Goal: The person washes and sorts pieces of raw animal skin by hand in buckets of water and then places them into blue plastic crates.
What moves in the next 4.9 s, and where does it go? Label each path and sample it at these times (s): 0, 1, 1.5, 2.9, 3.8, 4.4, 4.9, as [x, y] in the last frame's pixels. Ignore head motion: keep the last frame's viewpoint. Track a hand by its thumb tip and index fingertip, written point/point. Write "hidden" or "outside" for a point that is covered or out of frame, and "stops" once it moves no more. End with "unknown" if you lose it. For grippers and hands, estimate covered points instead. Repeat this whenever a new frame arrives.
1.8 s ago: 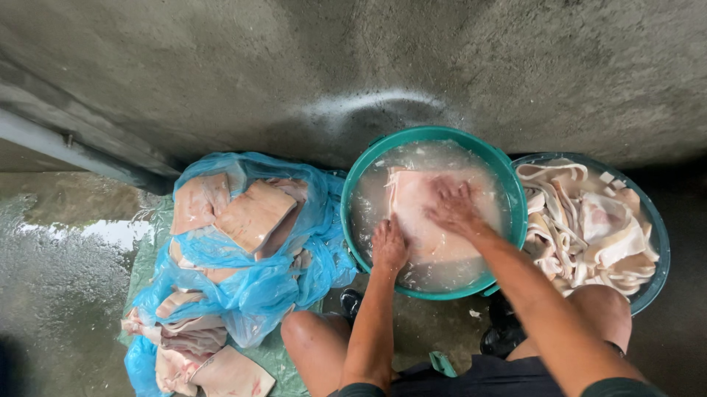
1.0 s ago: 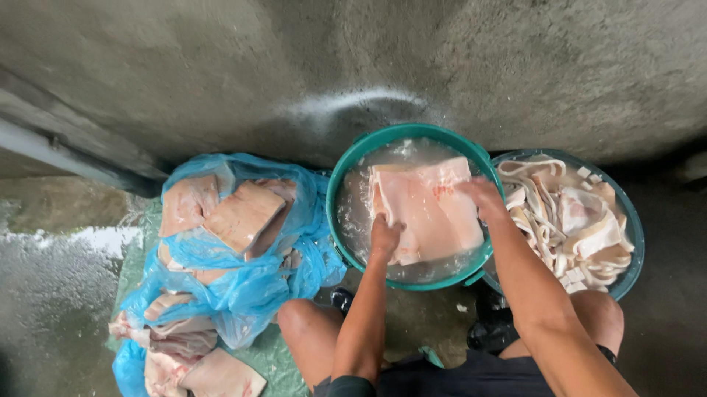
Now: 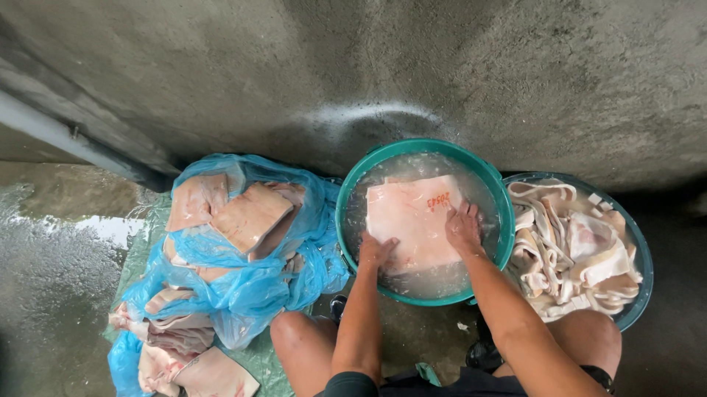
pale square skin piece with red stamp: [416, 224] [418, 218] [346, 218] [343, 236] [343, 236] [347, 231] [344, 229]
tan notched skin piece with red stamp: [412, 262] [412, 262] [412, 262] [443, 198] [429, 213] [433, 212] [429, 217]
left hand: [397, 240]/[365, 232] [389, 218]/[383, 209] [310, 226]/[308, 224] [382, 231]/[373, 216] [422, 252]/[394, 234] [388, 245]/[358, 224] [381, 244]/[362, 227]
right hand: [449, 209]/[464, 203] [443, 202]/[452, 200] [386, 203]/[386, 201] [475, 195]/[483, 185] [435, 214]/[445, 194] [444, 204]/[453, 190] [437, 219]/[445, 207]

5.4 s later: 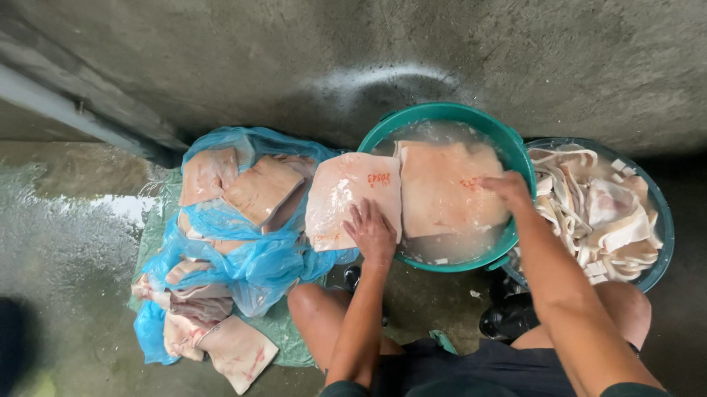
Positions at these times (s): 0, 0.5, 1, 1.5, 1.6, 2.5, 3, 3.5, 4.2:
pale square skin piece with red stamp: [353, 200] [363, 193] [365, 218] [364, 243] [366, 237] [348, 241] [348, 241] [348, 241] [365, 236]
tan notched skin piece with red stamp: [449, 190] [470, 164] [374, 137] [364, 194] [365, 187] [359, 189] [362, 191] [362, 191] [367, 186]
rounded tan folded skin piece: hidden [418, 169] [418, 169] [443, 187] [440, 186] [451, 176] [441, 182] [443, 185] [447, 186]
left hand: [382, 215]/[371, 198] [335, 217]/[330, 212] [327, 215]/[326, 202] [324, 218]/[325, 211] [331, 216]/[315, 208] [409, 198]/[402, 188] [427, 217]/[422, 199] [403, 215]/[391, 195] [347, 203]/[316, 206]
right hand: [479, 181]/[487, 179] [488, 148]/[498, 135] [413, 133]/[414, 116] [433, 196]/[445, 169] [444, 213]/[455, 184] [486, 165]/[494, 154] [449, 197]/[460, 173] [433, 186]/[441, 168] [458, 184]/[482, 164]

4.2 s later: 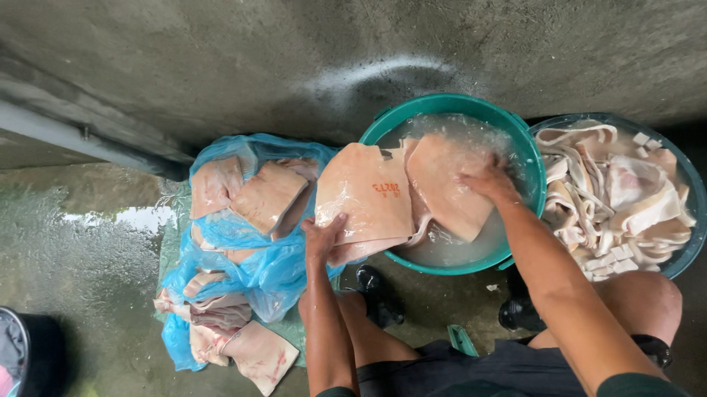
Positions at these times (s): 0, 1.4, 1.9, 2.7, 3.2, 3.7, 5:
tan notched skin piece with red stamp: [363, 195] [379, 227] [372, 233] [349, 233] [368, 237] [390, 237] [383, 238]
rounded tan folded skin piece: [449, 184] [349, 185] [355, 181] [360, 187] [368, 193] stops
tan square skin piece with a slit: hidden [452, 184] [452, 184] [452, 184] [454, 187] [449, 189] [454, 141]
left hand: [343, 216]/[313, 220] [334, 227]/[317, 206] [314, 213]/[308, 200] [319, 214]/[290, 212] [332, 219]/[310, 219] [334, 220]/[304, 223] [352, 223]/[311, 218]
right hand: [459, 182]/[482, 158] [376, 186]/[365, 164] [367, 205]/[358, 193] [389, 226]/[376, 213] [468, 191]/[505, 167] [467, 186]/[478, 177] [454, 136]/[461, 111]

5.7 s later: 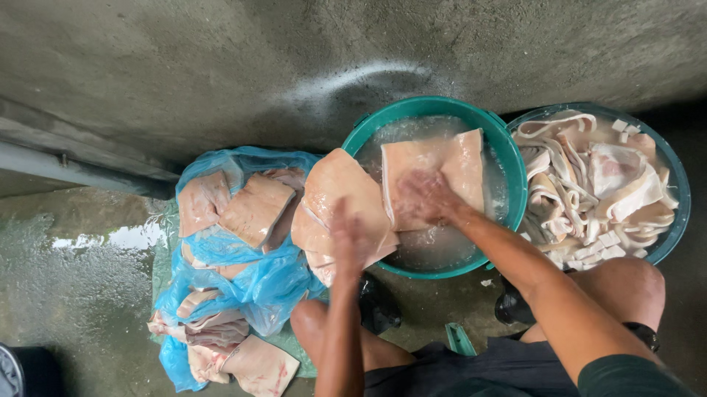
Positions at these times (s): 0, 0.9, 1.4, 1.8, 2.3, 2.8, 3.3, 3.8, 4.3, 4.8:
tan square skin piece with a slit: [434, 181] [441, 188] [426, 169] [326, 208] [333, 209] [330, 209] [340, 199] [439, 133] outside outside
left hand: [360, 218]/[342, 198] [423, 192]/[407, 192] [407, 155]/[407, 150] [292, 204]/[293, 198] [301, 225]/[309, 221] [301, 230]/[292, 206] [305, 223]/[296, 192] [374, 151]/[372, 101] outside outside
right hand: [411, 205]/[408, 180] [451, 176]/[470, 160] [464, 165]/[464, 165] [364, 206]/[378, 198] [365, 211]/[361, 220] [380, 206]/[371, 207] [401, 195]/[395, 180] [537, 155]/[533, 130] outside unknown

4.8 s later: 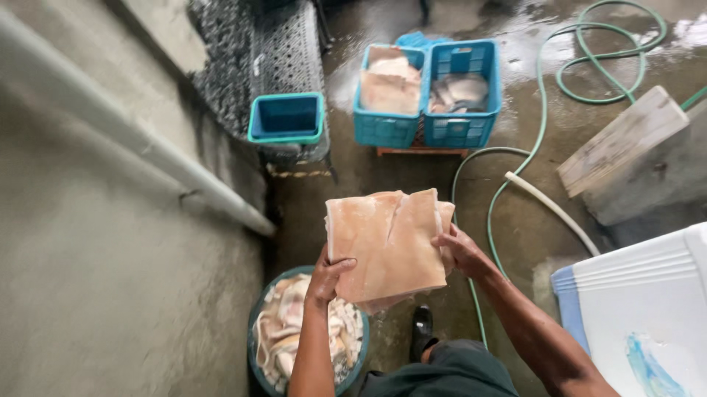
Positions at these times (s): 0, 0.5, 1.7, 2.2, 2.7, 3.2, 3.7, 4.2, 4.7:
tan square skin piece with a slit: [386, 245] [458, 143] [497, 68] [491, 65] [480, 113] [484, 107] [497, 85] stops
left hand: [353, 262]/[345, 233] [416, 171]/[417, 149] [458, 109]/[464, 100] [459, 105]/[461, 99] [459, 134]/[453, 124] [478, 148]/[475, 135] [484, 130]/[483, 106] [487, 52]/[484, 20] [441, 69]/[428, 42]
right hand: [435, 240]/[427, 218] [497, 182]/[496, 171] [521, 115]/[527, 110] [518, 104]/[523, 98] [498, 148]/[505, 144] [482, 143]/[494, 135] [489, 122]/[508, 111] [498, 54]/[519, 28] [457, 69]/[465, 40]

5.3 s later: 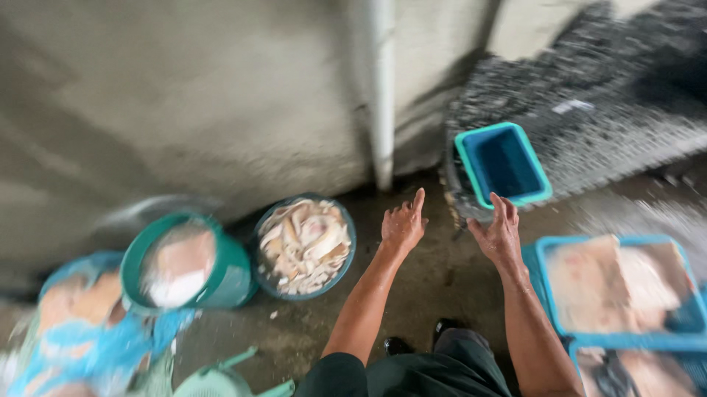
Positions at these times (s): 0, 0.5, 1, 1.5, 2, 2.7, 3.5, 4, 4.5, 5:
pink rectangular skin piece: [182, 256] [182, 256] [182, 256] [182, 256] [182, 256] [202, 263] [198, 262] [190, 263] [182, 273] [163, 285]
left hand: [424, 223]/[419, 189] [283, 225]/[254, 205] [183, 257]/[154, 242] [134, 259]/[105, 249] [122, 263]/[101, 250] [174, 286]/[155, 274] [180, 290]/[175, 285] [194, 286]/[169, 284] [179, 279]/[168, 279] [146, 284]/[153, 278]
right hand: [469, 223]/[492, 194] [299, 206]/[295, 173] [191, 241]/[182, 213] [140, 250]/[127, 226] [131, 258]/[122, 235] [162, 275]/[168, 251] [194, 263]/[212, 244] [192, 269]/[197, 259] [168, 273]/[167, 265] [158, 302]/[162, 296]

